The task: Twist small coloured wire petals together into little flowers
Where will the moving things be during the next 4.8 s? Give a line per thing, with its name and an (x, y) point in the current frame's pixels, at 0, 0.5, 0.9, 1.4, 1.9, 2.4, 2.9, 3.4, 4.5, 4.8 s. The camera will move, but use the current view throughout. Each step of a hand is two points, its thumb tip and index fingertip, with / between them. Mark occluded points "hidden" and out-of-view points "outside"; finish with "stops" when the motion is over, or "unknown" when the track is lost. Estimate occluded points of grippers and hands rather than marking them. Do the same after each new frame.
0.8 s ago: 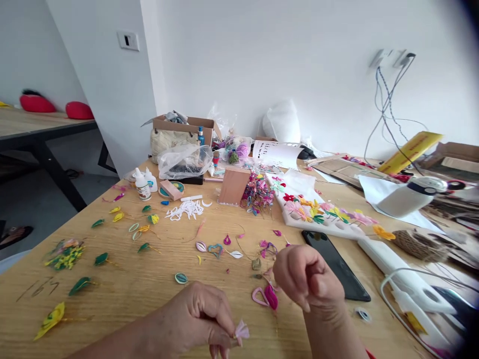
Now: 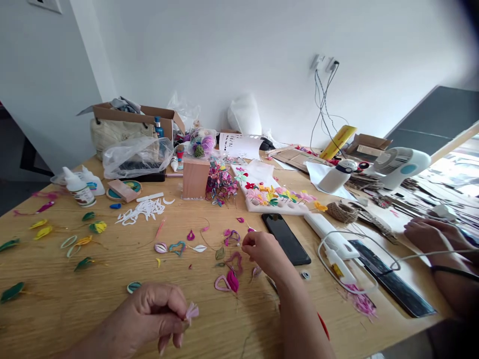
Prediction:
pale pink wire petal flower: (192, 313) (192, 312) (188, 294) (174, 270) (165, 256) (174, 260) (166, 256) (168, 262) (168, 259) (166, 254)
small thin wire flower piece: hidden hidden (242, 233) (221, 246) (173, 250) (181, 254) (174, 268) hidden hidden hidden
left hand: (190, 328)/(186, 329) (192, 323)/(187, 325) (188, 306)/(180, 314) (174, 279)/(169, 286) (167, 267)/(165, 270) (176, 266)/(171, 277) (169, 258)/(170, 263) (173, 263)/(180, 263) (172, 262)/(178, 267) (167, 258)/(171, 263)
right hand: (246, 249)/(243, 252) (244, 245)/(239, 246) (247, 236)/(242, 235) (223, 238)/(219, 237) (181, 252)/(171, 255) (188, 251)/(181, 260) (181, 263)/(176, 271) (173, 262)/(164, 267) (176, 259)/(165, 262) (175, 256)/(173, 258)

